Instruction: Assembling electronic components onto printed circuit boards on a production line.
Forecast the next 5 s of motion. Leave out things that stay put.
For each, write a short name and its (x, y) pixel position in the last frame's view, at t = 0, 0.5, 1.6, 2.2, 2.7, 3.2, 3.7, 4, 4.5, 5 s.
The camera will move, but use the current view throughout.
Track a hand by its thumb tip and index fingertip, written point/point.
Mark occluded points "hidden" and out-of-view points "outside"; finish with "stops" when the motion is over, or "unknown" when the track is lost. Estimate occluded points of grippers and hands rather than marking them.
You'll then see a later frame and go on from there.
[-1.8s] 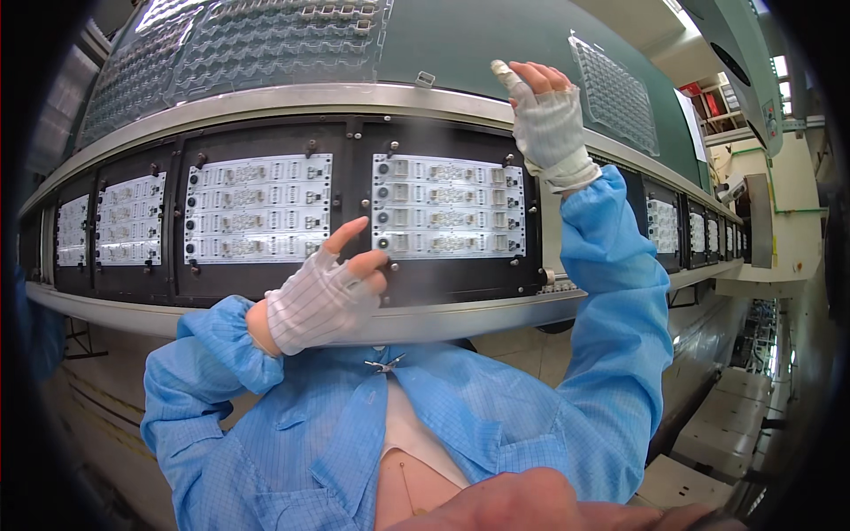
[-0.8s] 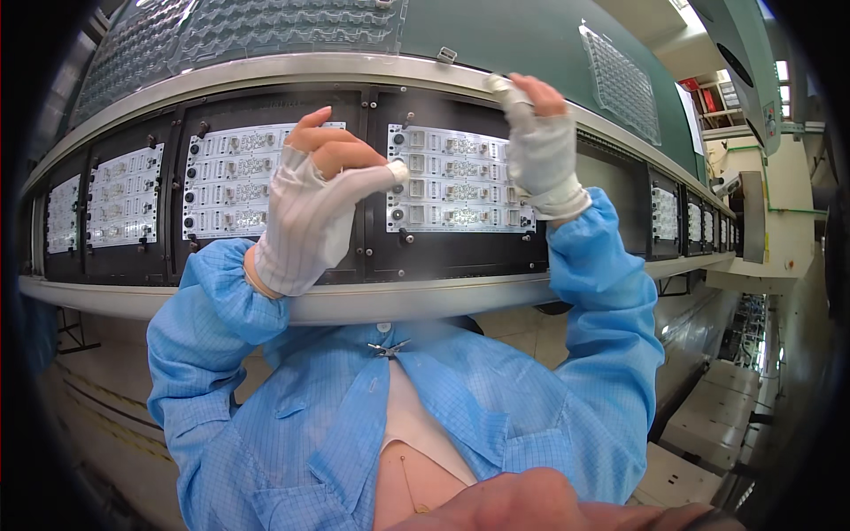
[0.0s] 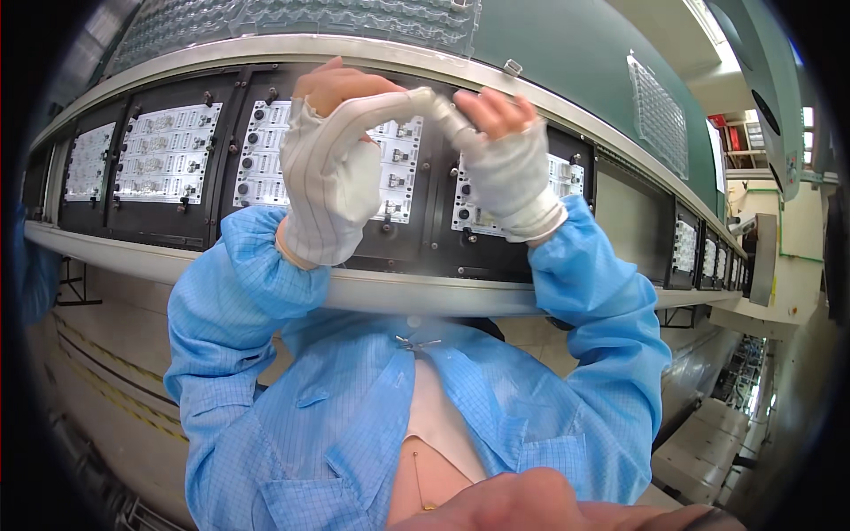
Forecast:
black carrier with white circuit board panel: (515, 196) (515, 196) (515, 196) (528, 188) (572, 194) (613, 213) hidden hidden hidden hidden
black carrier with white circuit board panel: (325, 162) (325, 162) (325, 162) (325, 162) (325, 162) (325, 162) (461, 174) (483, 184) stops
black carrier with white circuit board panel: (166, 154) (166, 154) (166, 154) (166, 154) (166, 154) (177, 153) (245, 151) (278, 146) stops
left hand: (361, 134)/(422, 94) (391, 140)/(441, 119) (400, 174)/(403, 167) (407, 205)/(421, 187) (289, 195)/(268, 160) (269, 204)/(254, 175) (393, 224)/(392, 195) (388, 205)/(394, 172) (243, 159)/(225, 135) (237, 171)/(222, 152)
right hand: (479, 135)/(447, 96) (488, 94)/(452, 52) (564, 207)/(587, 176) (592, 207)/(599, 169) (625, 221)/(633, 188) (647, 203)/(656, 171) (518, 86)/(501, 50) (479, 57)/(458, 20) (481, 55)/(470, 11) (526, 72)/(518, 40)

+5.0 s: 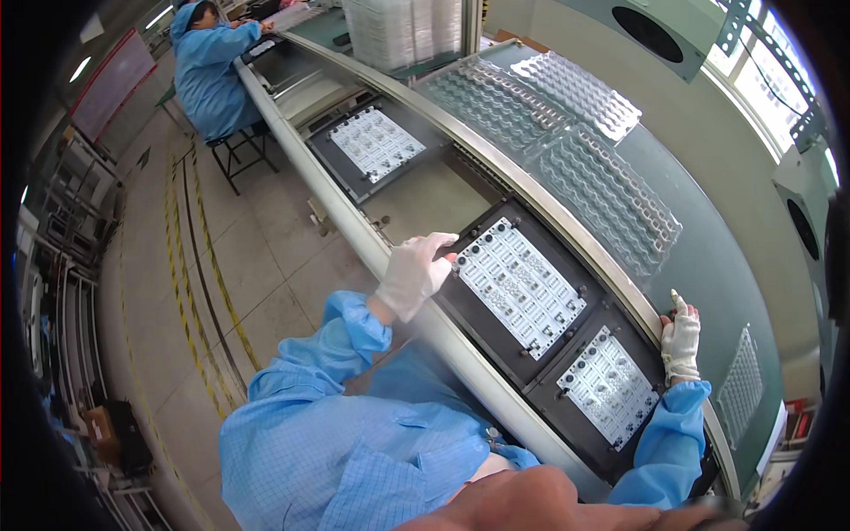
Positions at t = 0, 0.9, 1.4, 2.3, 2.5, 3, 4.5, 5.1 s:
black carrier with white circuit board panel: (608, 388) (608, 388) (608, 388) (608, 388) (608, 388) (608, 388) (608, 388) (551, 335)
clear plastic tray of connectors: (604, 199) (604, 199) (613, 199) (604, 240) (636, 272) (641, 276) (659, 280) (659, 280)
clear plastic tray of connectors: (491, 109) (491, 109) (500, 100) (497, 133) (531, 158) (541, 167) (550, 166) (550, 166)
left hand: (451, 257)/(453, 236) (543, 166)/(556, 155) (529, 135)/(531, 128) (537, 196)/(542, 168) (579, 232)/(585, 204) (571, 159)/(578, 155) (494, 386)/(525, 409) (472, 312)/(503, 329)
right hand: (668, 319)/(677, 291) (641, 216)/(649, 184) (644, 221)/(639, 186) (661, 350)/(675, 321) (687, 359)/(698, 336) (676, 286)/(699, 270) (630, 411)/(656, 389) (601, 359)/(610, 315)

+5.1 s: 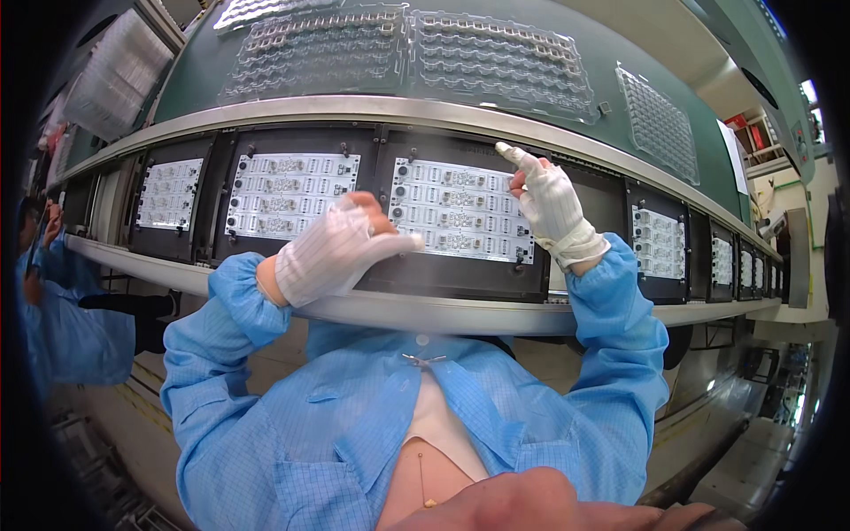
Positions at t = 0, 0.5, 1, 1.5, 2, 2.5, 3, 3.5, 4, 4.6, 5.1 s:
black carrier with white circuit board panel: (462, 210) (492, 233) stops
left hand: (376, 248)/(415, 239) (464, 200)/(489, 184) (449, 229)/(482, 215) (453, 254)/(494, 250) (438, 229)/(476, 218) (454, 187)/(473, 174) (439, 185)/(464, 174) (440, 184)/(461, 181) (442, 184)/(477, 177) (479, 197)/(477, 190) (319, 151)/(322, 124)
right hand: (529, 189)/(505, 147) (561, 205)/(535, 172) (582, 232)/(555, 196) (588, 258)/(567, 225) (575, 226)/(548, 201) (547, 211)/(517, 177) (538, 211)/(520, 170) (533, 207)/(516, 169) (536, 210)/(516, 175) (559, 207)/(546, 167) (599, 188)/(602, 170)

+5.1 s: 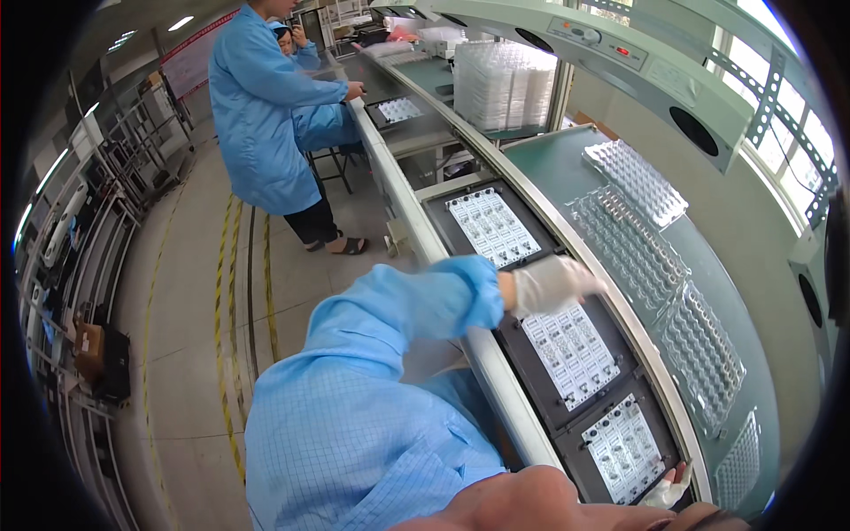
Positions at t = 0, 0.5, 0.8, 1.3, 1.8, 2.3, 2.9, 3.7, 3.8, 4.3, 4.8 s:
small white connector: hidden hidden hidden hidden hidden hidden hidden hidden (656, 411) (640, 429) (636, 427)
left hand: (584, 300)/(602, 288) (517, 170)/(517, 128) (511, 58)/(521, 37) (678, 23)/(675, 19) (649, 220)/(649, 221) (669, 280)/(685, 281) (715, 211)/(730, 207) (665, 309)/(678, 315) (627, 325)/(646, 333) (567, 366)/(589, 372) (563, 367)/(585, 378)
right hand: (675, 472)/(687, 461) (658, 460)/(672, 451) (656, 448)/(671, 440) (631, 417)/(651, 406) (639, 442)/(665, 420) (674, 420)/(697, 396) (700, 339)/(705, 317) (668, 404)/(687, 373) (651, 425)/(678, 393) (631, 436)/(664, 415) (628, 436)/(659, 416)

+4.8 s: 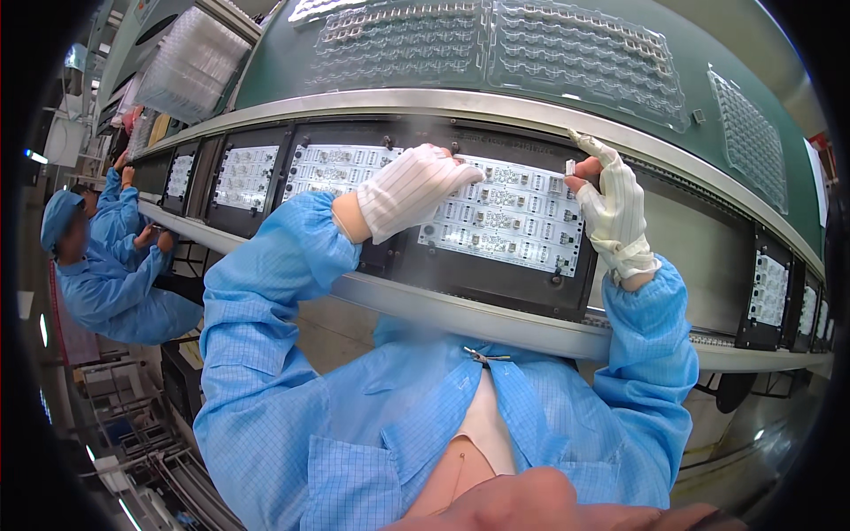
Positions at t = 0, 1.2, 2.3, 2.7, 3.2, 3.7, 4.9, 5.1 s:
left hand: (447, 184)/(473, 173) (481, 191)/(508, 177) (454, 176)/(475, 161) (444, 185)/(463, 173) (429, 175)/(446, 160) (426, 175)/(442, 159) (309, 57)/(325, 29) (353, 123)/(373, 92)
right hand: (572, 181)/(581, 139) (584, 224)/(574, 174) (585, 218)/(546, 181) (603, 225)/(573, 162) (555, 207)/(518, 154) (559, 210)/(529, 168) (621, 35)/(614, 7) (613, 35)/(601, 10)

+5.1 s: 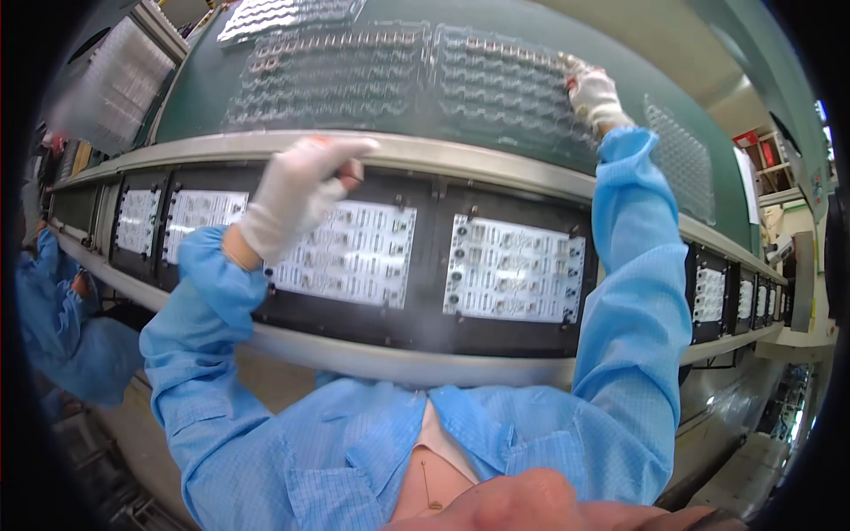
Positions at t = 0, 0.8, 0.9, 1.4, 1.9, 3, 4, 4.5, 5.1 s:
small white connector: hidden (586, 196) (585, 198) (568, 212) hidden hidden hidden hidden hidden
small white connector: hidden hidden hidden hidden hidden hidden (617, 160) (620, 227) (598, 230)
left hand: (344, 174)/(375, 141) (443, 267)/(475, 254) (441, 269)/(473, 255) (452, 269)/(481, 259) (432, 305)/(467, 291) (418, 343)/(448, 331) (304, 66)/(323, 44) (321, 43)/(330, 29) (449, 272)/(478, 249)
right hand: (576, 85)/(568, 59) (592, 207)/(598, 169) (593, 208)/(601, 171) (577, 223)/(584, 181) (562, 280)/(551, 244) (594, 153)/(585, 120) (627, 167)/(626, 131) (625, 234)/(636, 203) (602, 239)/(618, 208)

